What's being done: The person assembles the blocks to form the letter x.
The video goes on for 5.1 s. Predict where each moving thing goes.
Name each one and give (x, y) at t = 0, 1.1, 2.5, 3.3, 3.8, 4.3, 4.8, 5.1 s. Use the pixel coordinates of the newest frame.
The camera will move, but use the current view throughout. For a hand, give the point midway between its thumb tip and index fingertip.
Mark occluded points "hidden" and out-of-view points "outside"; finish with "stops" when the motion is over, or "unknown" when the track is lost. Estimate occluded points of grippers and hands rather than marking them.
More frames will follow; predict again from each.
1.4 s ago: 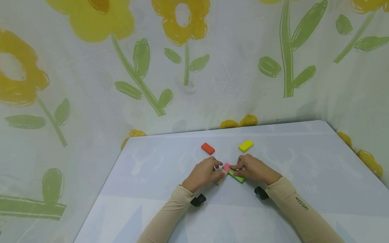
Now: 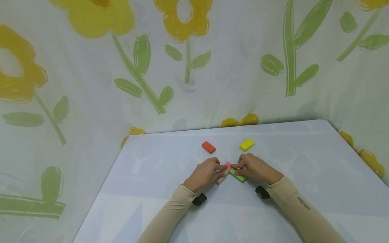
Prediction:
right hand: (233, 173) (233, 173) (243, 157) (249, 145) (248, 145) (247, 146) stops

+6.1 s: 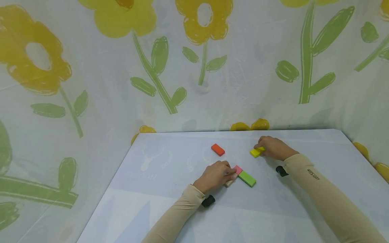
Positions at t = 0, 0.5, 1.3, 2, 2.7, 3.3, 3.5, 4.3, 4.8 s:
yellow block: (257, 152) (257, 153) (256, 154) (255, 156) (252, 158) (249, 160) (248, 161) (245, 162) (244, 163)
right hand: (257, 154) (257, 155) (256, 156) (254, 158) (252, 160) (248, 161) (247, 162) (245, 164) (244, 164)

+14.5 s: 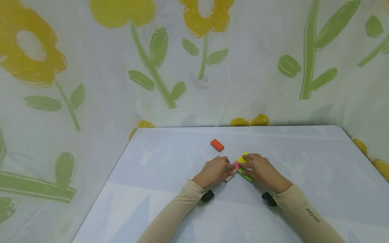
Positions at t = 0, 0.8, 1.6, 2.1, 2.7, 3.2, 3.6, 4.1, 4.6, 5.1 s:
left hand: (234, 171) (235, 172) (226, 157) (219, 147) (216, 145) (216, 147) stops

